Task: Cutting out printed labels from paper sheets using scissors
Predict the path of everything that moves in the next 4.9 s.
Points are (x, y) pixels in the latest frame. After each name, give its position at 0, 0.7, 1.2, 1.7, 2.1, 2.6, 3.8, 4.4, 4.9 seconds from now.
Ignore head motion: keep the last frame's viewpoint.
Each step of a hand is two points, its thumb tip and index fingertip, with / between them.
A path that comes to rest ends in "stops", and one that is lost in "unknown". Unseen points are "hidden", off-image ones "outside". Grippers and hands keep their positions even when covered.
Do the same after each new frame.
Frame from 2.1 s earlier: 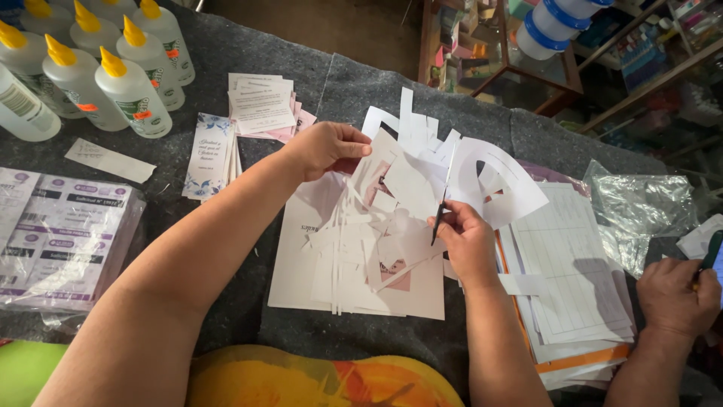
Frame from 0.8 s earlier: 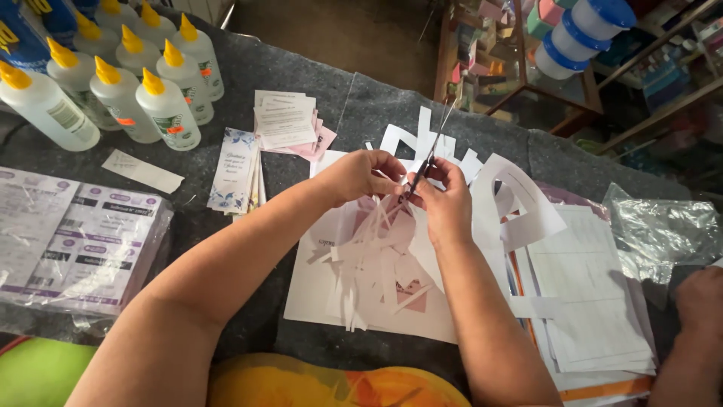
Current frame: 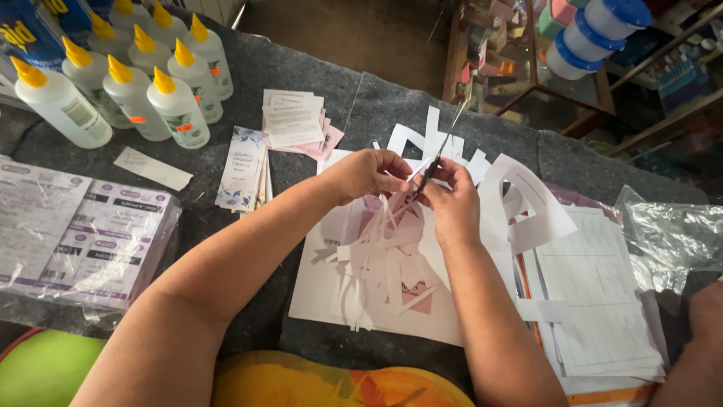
black-handled scissors: (436, 161) (433, 161) (431, 159) (446, 156) (498, 146) (551, 136) (503, 154) (416, 234) (406, 224)
white sheet with two pink DIOS labels: (398, 251) (400, 251) (401, 251) (401, 245) (399, 200) (390, 110) (344, 113) (312, 91) (327, 104)
left hand: (410, 190)/(408, 174) (411, 188)/(409, 177) (400, 189)/(401, 134) (392, 177)/(385, 181) (403, 139)/(412, 139) (299, 56)/(306, 53) (319, 154)/(312, 155) (295, 124)/(291, 118) (307, 139)/(306, 130)
right hand: (415, 175)/(440, 160) (414, 176)/(438, 160) (415, 178)/(437, 162) (431, 175)/(447, 159) (480, 161)/(493, 150) (511, 150)/(537, 129) (478, 175)/(500, 144) (419, 271)/(412, 234) (406, 256)/(400, 231)

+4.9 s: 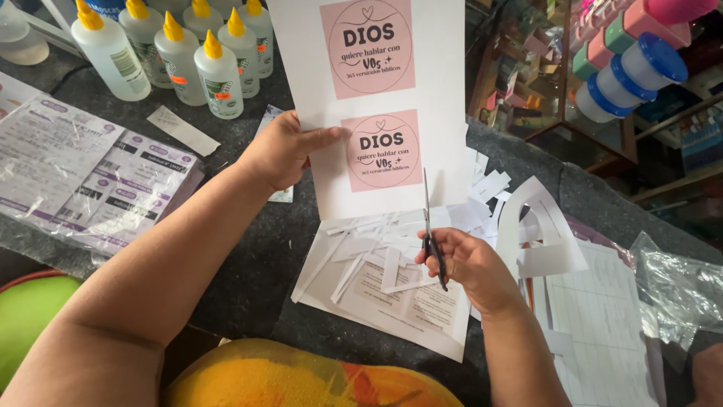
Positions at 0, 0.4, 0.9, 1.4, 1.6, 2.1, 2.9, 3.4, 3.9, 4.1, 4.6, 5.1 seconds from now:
white sheet with two pink DIOS labels: (375, 102) (375, 100) (374, 95) (373, 96) (373, 96) (374, 97) (386, 121) (386, 120) (385, 119) (384, 120) (387, 122) (404, 144)
left hand: (349, 132)/(349, 124) (347, 133)/(347, 123) (348, 130)/(348, 121) (350, 130)/(348, 120) (349, 131)/(347, 122) (351, 129)/(349, 120) (360, 153)/(359, 141) (361, 152)/(360, 139) (359, 152)/(359, 139) (360, 150)/(358, 140) (361, 153)/(360, 142) (368, 174)/(368, 163)
right hand: (426, 263)/(422, 238) (427, 261)/(423, 238) (429, 256)/(427, 236) (427, 256)/(428, 236) (427, 256)/(428, 236) (428, 258)/(429, 237) (423, 254)/(423, 230) (424, 251)/(425, 233) stops

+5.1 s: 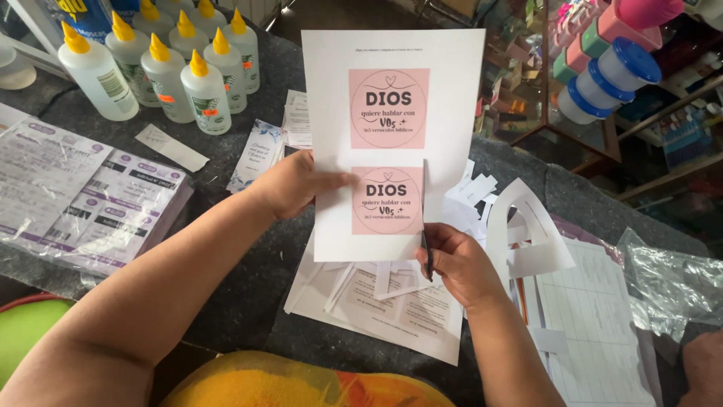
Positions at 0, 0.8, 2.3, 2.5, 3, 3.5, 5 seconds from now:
black-handled scissors: (425, 226) (424, 223) (426, 216) (427, 216) (426, 215) (435, 211) (432, 203)
white sheet with two pink DIOS labels: (389, 151) (386, 151) (394, 167) (394, 167) (393, 167) (400, 184) (397, 182)
left hand: (356, 182)/(355, 171) (356, 180)/(357, 169) (364, 196)/(364, 185) (366, 196)/(366, 184) (365, 195)/(365, 185) (365, 210)/(366, 197) (366, 210)/(367, 195)
right hand: (413, 252)/(414, 233) (415, 248)/(418, 233) (415, 242)/(419, 225) (416, 243)/(420, 226) (415, 240)/(420, 226) (416, 232)/(421, 216) (420, 225)/(426, 213)

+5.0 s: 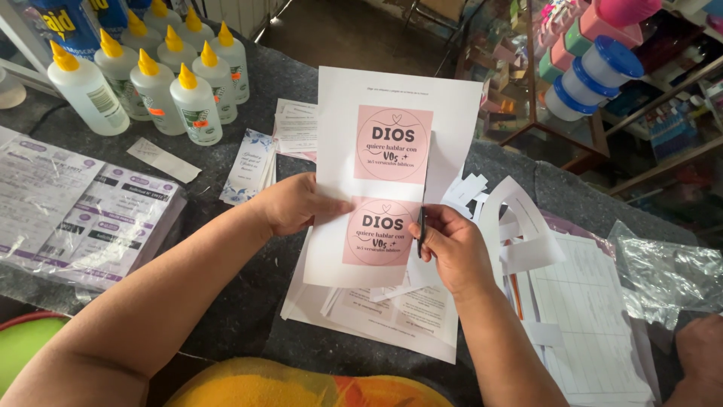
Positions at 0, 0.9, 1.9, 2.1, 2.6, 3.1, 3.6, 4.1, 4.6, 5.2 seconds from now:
black-handled scissors: (423, 203) (429, 194) (432, 187) (432, 187) (434, 190) (460, 191) (465, 167) (529, 166) (474, 230) (448, 217)
white sheet with two pink DIOS labels: (387, 184) (389, 196) (386, 204) (386, 204) (385, 209) (375, 216) (370, 226) (408, 169) (371, 142) (375, 141)
left hand: (357, 213)/(358, 199) (356, 221)/(358, 208) (353, 229)/(354, 217) (355, 228)/(356, 216) (355, 233)/(354, 222) (353, 237)/(350, 226) (338, 229)/(345, 218) (332, 186)/(340, 181) (303, 139)/(304, 136) (304, 138)/(305, 133)
right hand: (412, 225)/(417, 213) (416, 216)/(421, 203) (418, 207)/(425, 196) (417, 207)/(424, 197) (421, 210)/(427, 199) (443, 206)/(453, 190) (450, 188)/(474, 155) (497, 174)/(527, 161) (474, 248)/(473, 229) (444, 241)/(436, 227)

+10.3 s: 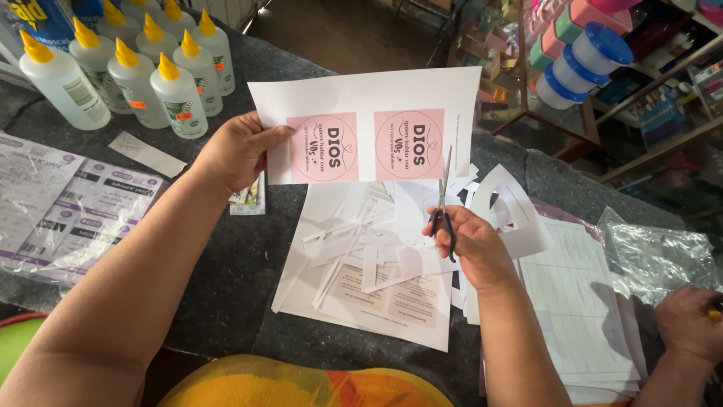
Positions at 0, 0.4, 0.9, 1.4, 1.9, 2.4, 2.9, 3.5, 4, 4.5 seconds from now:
white sheet with two pink DIOS labels: (365, 128) (365, 127) (365, 127) (365, 127) (366, 132) (366, 131) (365, 129) (367, 131) (372, 142) (371, 142)

